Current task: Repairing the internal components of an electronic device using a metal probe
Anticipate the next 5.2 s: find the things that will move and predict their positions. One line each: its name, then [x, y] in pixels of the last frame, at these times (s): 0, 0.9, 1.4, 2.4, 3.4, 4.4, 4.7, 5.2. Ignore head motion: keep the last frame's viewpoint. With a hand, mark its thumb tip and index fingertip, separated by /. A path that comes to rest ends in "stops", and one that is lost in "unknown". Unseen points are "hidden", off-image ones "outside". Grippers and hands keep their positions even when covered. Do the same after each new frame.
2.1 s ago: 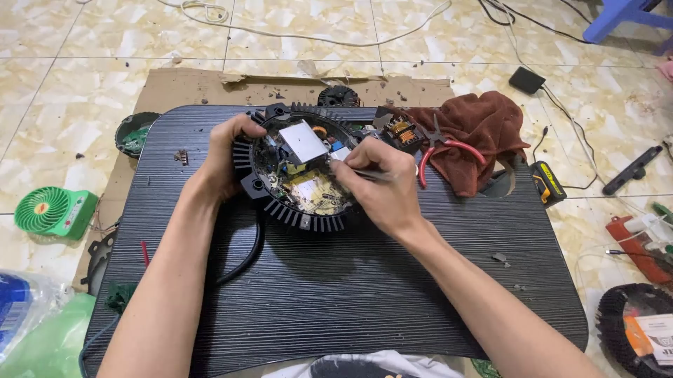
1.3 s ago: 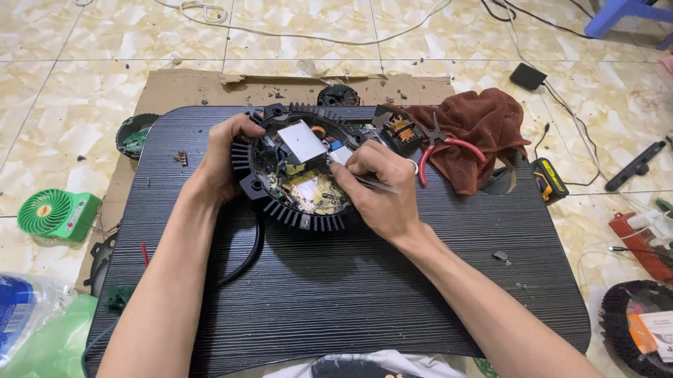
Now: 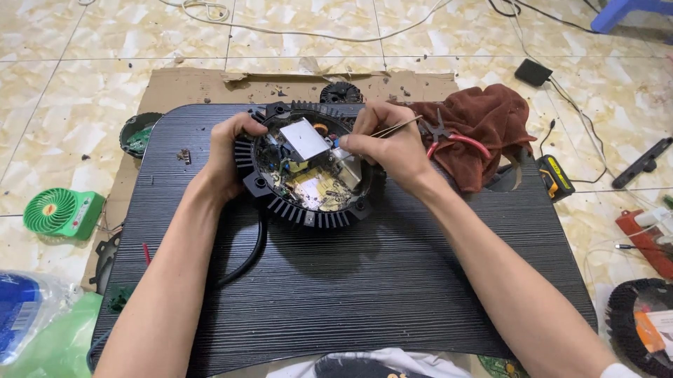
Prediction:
round black finned device housing with circuit board: [307, 165] [305, 164] [316, 165] [319, 159] stops
metal tweezers: [385, 132] [385, 156] [390, 175] [368, 199] [380, 124] [378, 171] [385, 159] [385, 145]
left hand: [256, 129]/[267, 131] [261, 97]/[274, 111] [279, 98]/[279, 118] [263, 116]/[278, 104] [265, 122]/[283, 109] stops
right hand: [341, 145]/[362, 143] [344, 147]/[361, 152] [351, 153]/[364, 168] [339, 164]/[354, 190] [348, 151]/[363, 146] [351, 159]/[359, 177] [353, 154]/[364, 166] [349, 154]/[364, 156]

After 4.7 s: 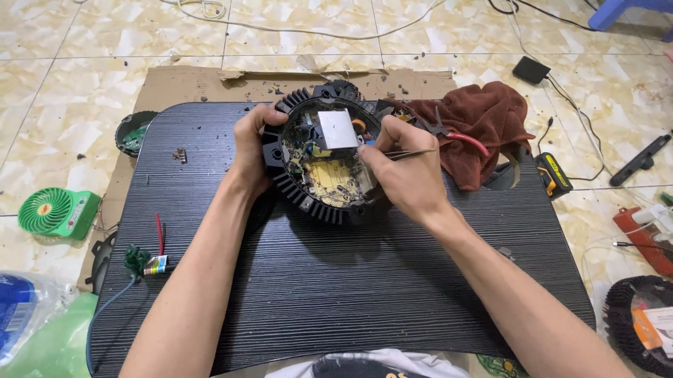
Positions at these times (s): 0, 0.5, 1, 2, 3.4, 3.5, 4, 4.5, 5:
metal tweezers: [397, 154] [397, 140] [390, 117] [380, 108] [390, 190] [390, 190] [387, 181] [398, 127] [390, 180]
right hand: [365, 149]/[377, 161] [361, 150]/[375, 152] [362, 144]/[376, 138] [358, 143]/[368, 133] [355, 156]/[378, 183] [355, 156]/[378, 183] [361, 155]/[372, 178] [364, 152]/[378, 150] [362, 156]/[375, 177]

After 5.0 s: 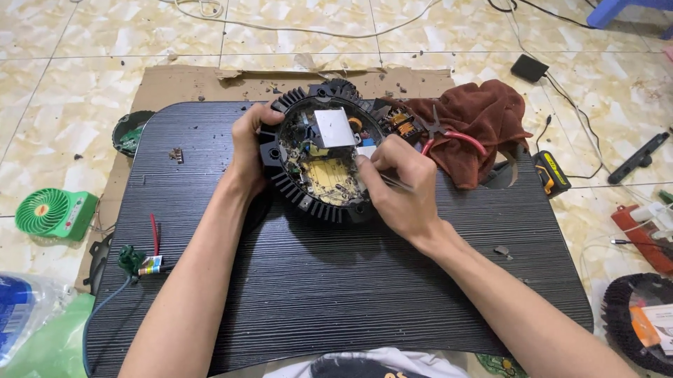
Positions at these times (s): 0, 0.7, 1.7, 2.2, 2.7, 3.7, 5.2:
metal tweezers: [389, 181] [387, 186] [391, 170] [400, 131] [398, 134] [396, 137] [382, 113]
left hand: [275, 118]/[291, 106] [276, 115]/[293, 106] [277, 120]/[297, 97] [278, 125]/[296, 98] [277, 120]/[295, 94] [276, 115]/[294, 92] [277, 119]/[297, 103]
right hand: [361, 156]/[374, 177] [354, 154]/[372, 180] [361, 155]/[371, 174] [359, 154]/[374, 155] [360, 151]/[371, 149] [353, 157]/[371, 140] [358, 126]/[369, 123]

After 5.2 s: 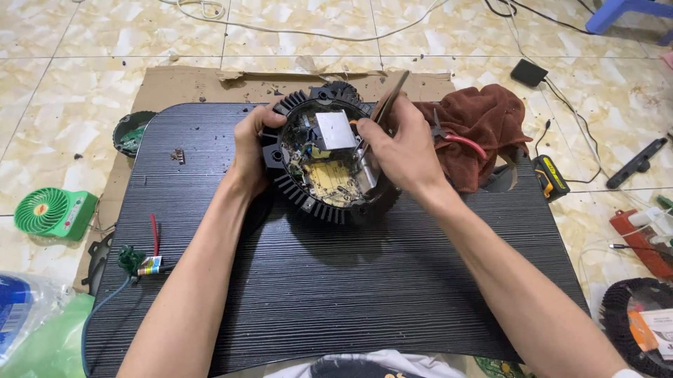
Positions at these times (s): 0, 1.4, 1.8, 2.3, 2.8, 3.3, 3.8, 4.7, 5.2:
metal tweezers: [384, 112] [391, 184] [386, 193] [383, 192] [391, 166] [399, 127] [389, 182] [396, 120] [399, 153]
right hand: [360, 126]/[370, 122] [360, 159]/[372, 177] [357, 158]/[376, 189] [357, 158]/[373, 189] [364, 154]/[377, 174] [362, 143]/[375, 143] [365, 157]/[375, 178] [360, 140]/[376, 138] [365, 150]/[376, 156]

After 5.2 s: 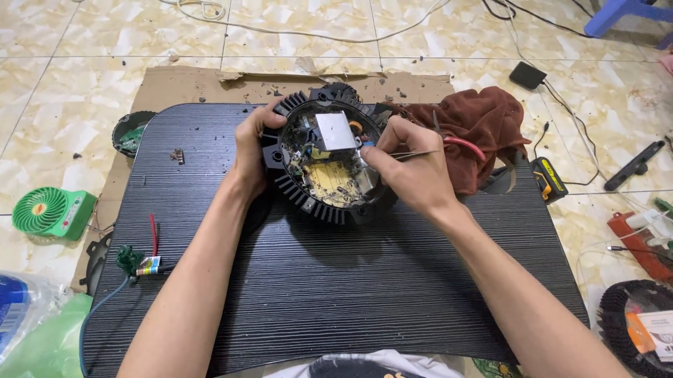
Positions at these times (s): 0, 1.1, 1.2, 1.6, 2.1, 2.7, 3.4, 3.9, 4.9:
metal tweezers: [401, 154] [379, 108] [376, 106] [399, 124] [395, 190] [392, 183] [397, 144] [389, 198] [396, 148]
right hand: [367, 151]/[378, 157] [357, 135]/[369, 125] [356, 136]/[367, 125] [359, 141]/[378, 140] [360, 161]/[375, 182] [361, 158]/[376, 181] [364, 149]/[376, 152] [361, 161]/[377, 191] [361, 155]/[385, 148]

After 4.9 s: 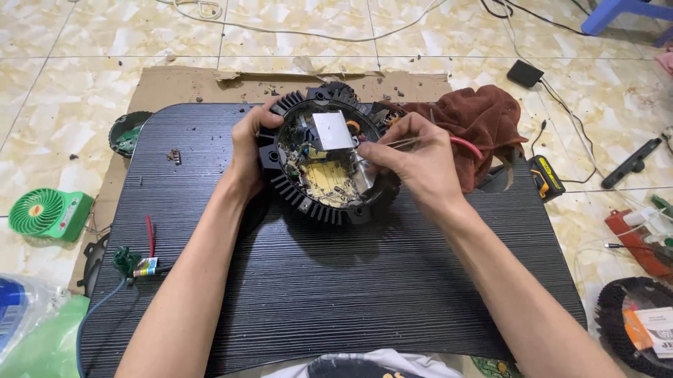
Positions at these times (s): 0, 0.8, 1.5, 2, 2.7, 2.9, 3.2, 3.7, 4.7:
metal tweezers: [394, 145] [387, 120] [368, 111] [358, 104] [389, 183] [385, 190] [386, 194] [384, 193] [396, 125]
right hand: [358, 152]/[383, 145] [364, 133]/[370, 126] [354, 123]/[357, 123] [347, 119]/[356, 118] [355, 160]/[366, 174] [352, 161]/[367, 182] [353, 161]/[369, 186] [355, 160]/[371, 187] [363, 142]/[373, 142]

